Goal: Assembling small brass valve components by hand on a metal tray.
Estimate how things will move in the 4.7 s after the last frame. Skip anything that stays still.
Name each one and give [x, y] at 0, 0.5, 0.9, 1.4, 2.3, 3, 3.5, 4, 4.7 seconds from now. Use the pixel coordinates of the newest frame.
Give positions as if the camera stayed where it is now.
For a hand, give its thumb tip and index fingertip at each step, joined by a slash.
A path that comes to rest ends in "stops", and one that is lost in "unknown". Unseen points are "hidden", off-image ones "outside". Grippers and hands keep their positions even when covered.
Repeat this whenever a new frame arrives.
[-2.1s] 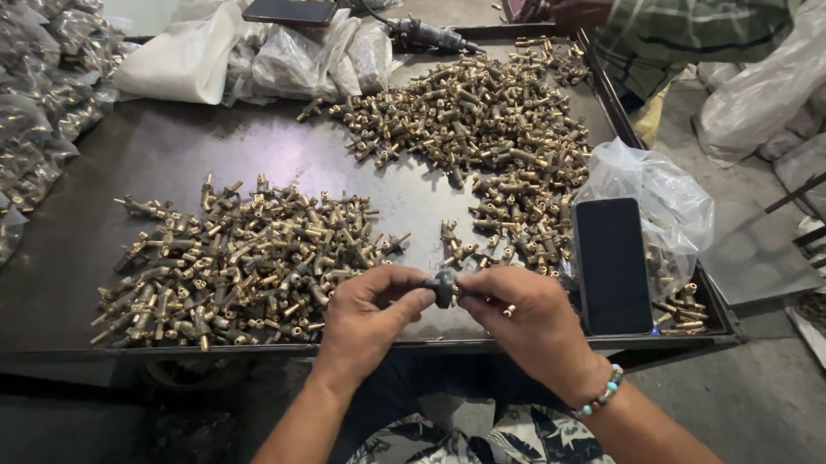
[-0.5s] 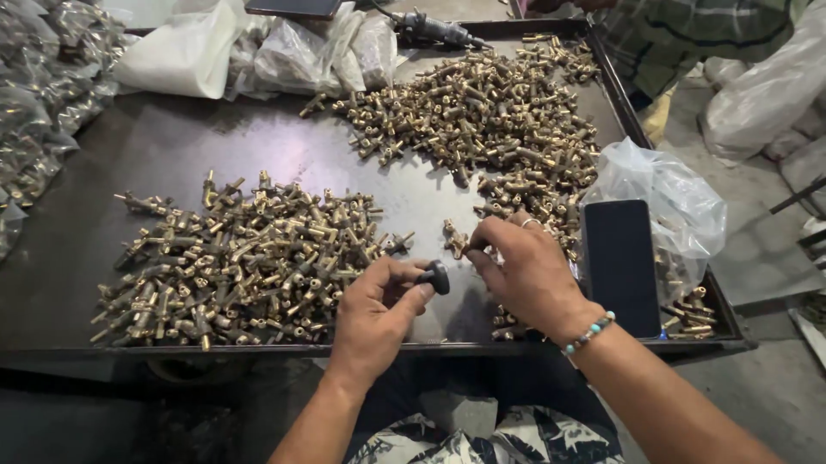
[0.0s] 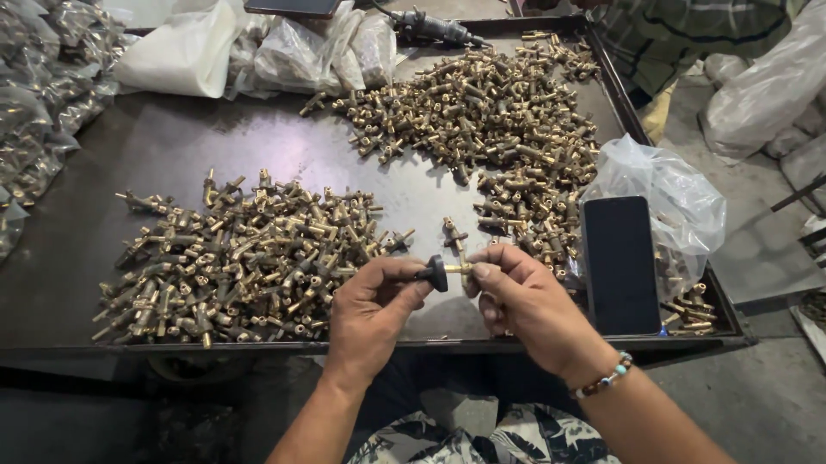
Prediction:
black round knob: [435, 273] [438, 278] [442, 278] [438, 281] [448, 291] [447, 289] [440, 274] [439, 277] [442, 287]
small brass valve: [453, 235] [453, 235] [453, 235] [453, 235] [453, 235] [453, 235] [453, 240] [467, 276] [464, 286]
left hand: [425, 287]/[422, 273] [427, 288]/[425, 277] [428, 291]/[425, 280] [422, 282]/[429, 271] [438, 307]/[428, 295] [439, 306]/[427, 293] [431, 292]/[424, 278] [429, 291]/[425, 279] [428, 295]/[430, 281]
right hand: [483, 266]/[473, 267] [481, 272]/[469, 272] [477, 275]/[463, 271] [466, 288]/[457, 275] [477, 270]/[474, 281] [464, 221]/[436, 203] [458, 256]/[457, 239] [481, 272]/[468, 274] [467, 292]/[464, 286]

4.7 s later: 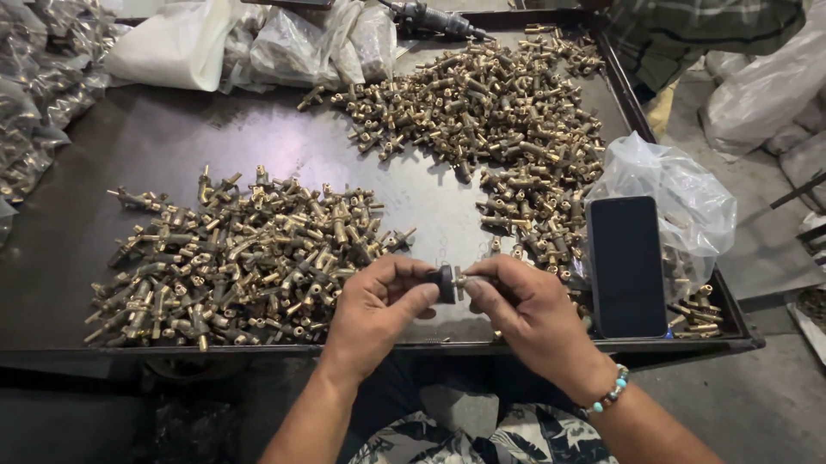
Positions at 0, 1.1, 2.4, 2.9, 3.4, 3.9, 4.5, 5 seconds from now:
small brass valve: hidden hidden hidden [471, 258] [471, 258] [476, 264] [481, 270] [481, 281]
left hand: [431, 292]/[433, 278] [444, 305]/[442, 275] [436, 294]/[430, 281] [427, 286]/[430, 273] [441, 307]/[436, 291] [443, 304]/[431, 288] [434, 290]/[428, 281] [435, 294]/[431, 286]
right hand: [470, 290]/[468, 283] [496, 226]/[497, 209] [484, 258]/[485, 271] [476, 282]/[474, 274] [502, 259]/[499, 287] [464, 253]/[485, 241] [501, 259]/[487, 256] [487, 289]/[483, 274]

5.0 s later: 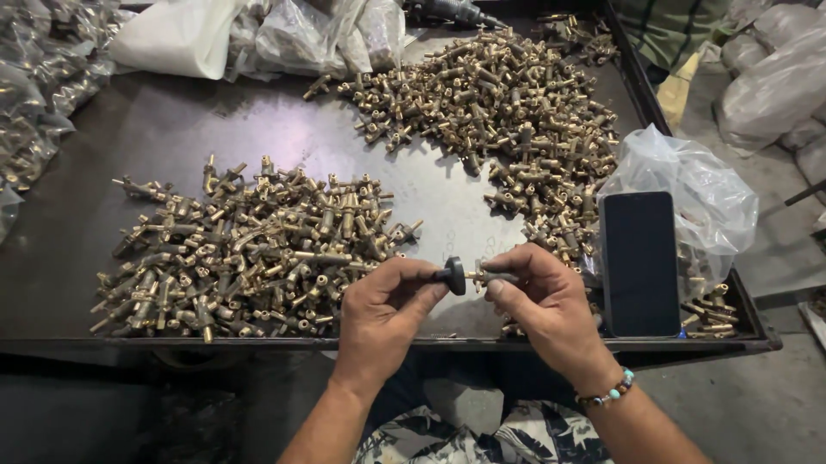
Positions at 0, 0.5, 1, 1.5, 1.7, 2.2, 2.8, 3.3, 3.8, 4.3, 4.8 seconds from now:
black round knob: [453, 276] [451, 287] [463, 286] [470, 292] [467, 296] [471, 294] [454, 274] [452, 281] [468, 294] [468, 293] [474, 292]
small brass valve: [488, 277] [476, 288] [487, 283] [499, 218] hidden hidden hidden hidden hidden hidden hidden
small brass valve: hidden hidden hidden hidden hidden [499, 266] [486, 273] [479, 283] [491, 290] hidden hidden
left hand: [441, 290]/[437, 282] [438, 286]/[435, 258] [447, 304]/[445, 285] [456, 307]/[455, 278] [453, 311]/[453, 278] [461, 305]/[455, 285] [441, 287]/[437, 276] [439, 289]/[438, 275] [454, 307]/[452, 292] [458, 307]/[456, 277] [461, 307]/[457, 275]
right hand: [494, 286]/[490, 270] [483, 304]/[478, 287] [492, 286]/[483, 275] [498, 219]/[491, 199] [474, 218]/[465, 166] [512, 269]/[512, 257] [501, 276]/[488, 267] [486, 292]/[475, 280] [493, 280]/[496, 307] [478, 236]/[462, 205] [506, 293]/[504, 273]

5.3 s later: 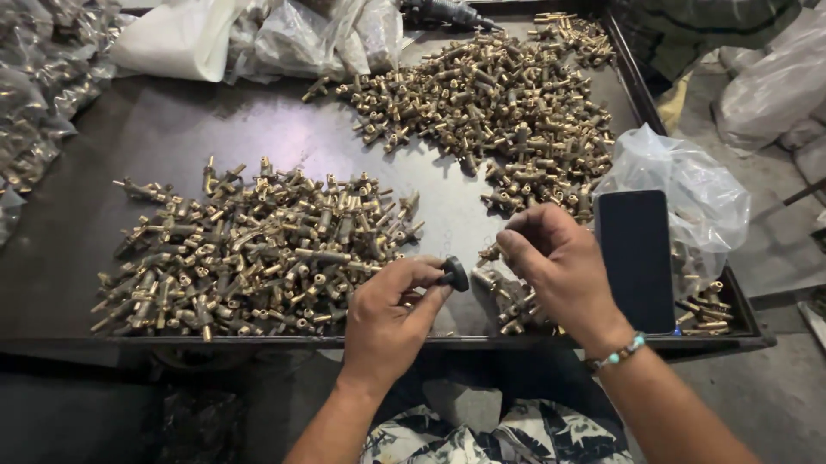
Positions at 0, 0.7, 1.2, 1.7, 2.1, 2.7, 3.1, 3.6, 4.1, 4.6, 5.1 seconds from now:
black round knob: [454, 275] [448, 274] [447, 275] [449, 290] [458, 287] [460, 286] [451, 285] [460, 292] [453, 281] [450, 276] [449, 275]
small brass valve: [494, 253] [479, 273] [481, 275] [472, 289] [481, 286] [483, 284] [485, 270] hidden hidden hidden hidden
small brass valve: hidden hidden hidden hidden hidden hidden hidden hidden [498, 264] [480, 266] [475, 272]
left hand: [446, 288]/[438, 278] [436, 286]/[432, 279] [436, 288]/[433, 280] [434, 291]/[434, 267] [445, 301]/[443, 283] [447, 306]/[439, 292] [442, 303]/[431, 292] [451, 306]/[439, 293] [446, 298]/[436, 285] [439, 292]/[430, 281] [439, 291]/[434, 280]
right hand: [498, 243]/[503, 241] [495, 273]/[484, 266] [499, 277]/[489, 267] [486, 302]/[479, 289] [489, 291]/[483, 280] [487, 272]/[480, 273] [504, 261]/[498, 262] [480, 239]/[483, 216] [481, 262]/[489, 250] [498, 260]/[485, 255] [493, 275]/[482, 273]

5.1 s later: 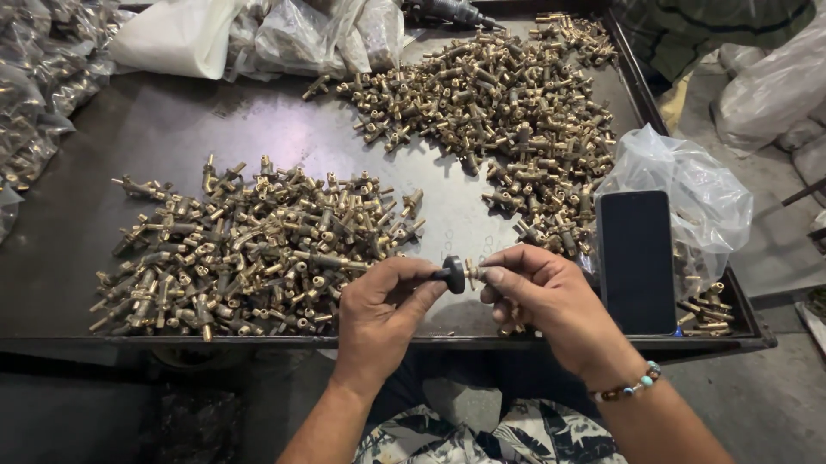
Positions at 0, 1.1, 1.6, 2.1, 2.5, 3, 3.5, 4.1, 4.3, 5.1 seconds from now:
black round knob: [452, 273] [463, 295] [460, 295] [462, 294] [461, 290] [453, 279] [451, 280] [458, 286] [461, 291] [456, 281]
small brass valve: [478, 271] [488, 291] hidden hidden hidden hidden hidden hidden hidden hidden
small brass valve: hidden hidden hidden [518, 258] [503, 259] [484, 274] [475, 280] [505, 263] [449, 211] hidden
left hand: [441, 289]/[436, 279] [452, 308]/[444, 294] [445, 311]/[435, 302] [452, 311]/[441, 299] [451, 306]/[444, 290] [442, 294]/[439, 280] [437, 283]/[437, 270] [450, 304]/[439, 289] [452, 306]/[438, 291] [447, 295]/[438, 277]
right hand: [496, 274]/[484, 272] [499, 277]/[495, 299] [494, 221]/[483, 187] [509, 267]/[523, 251] [504, 259]/[512, 248] [503, 265]/[487, 274] [487, 285]/[474, 277] [517, 252]/[511, 279] [498, 223]/[478, 205] [501, 296]/[487, 278]

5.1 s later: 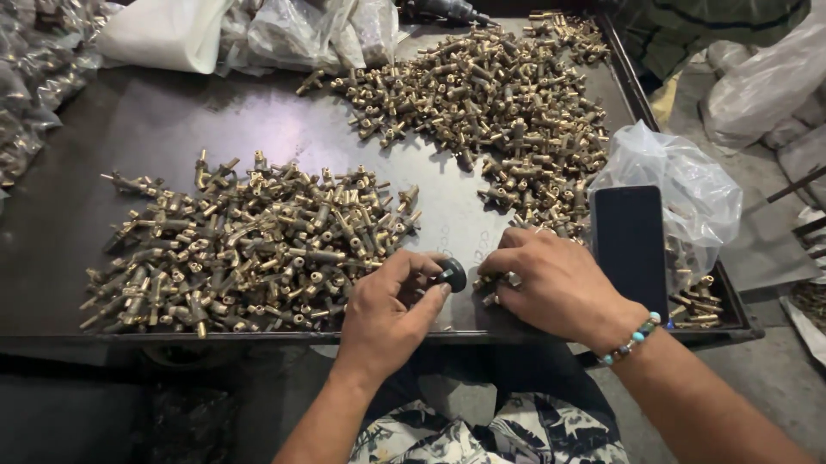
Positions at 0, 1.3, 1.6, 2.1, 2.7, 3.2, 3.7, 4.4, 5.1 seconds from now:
small brass valve: [492, 280] [482, 267] [479, 269] [468, 275] [480, 271] [542, 229] hidden hidden hidden
small brass valve: hidden hidden hidden hidden hidden [510, 290] [504, 285] [488, 269] [481, 282]
left hand: [443, 289]/[434, 271] [431, 277]/[426, 267] [434, 279]/[427, 270] [430, 276]/[428, 259] [440, 284]/[438, 270] [456, 291]/[445, 275] [455, 286]/[443, 273] [436, 280]/[430, 268] [440, 284]/[436, 260]
right hand: [496, 290]/[482, 272] [498, 274]/[494, 261] [489, 281]/[487, 268] [480, 295]/[477, 276] [489, 283]/[482, 267] [531, 233]/[521, 224] [502, 294]/[478, 272] [500, 269]/[493, 261] [491, 298]/[488, 282]

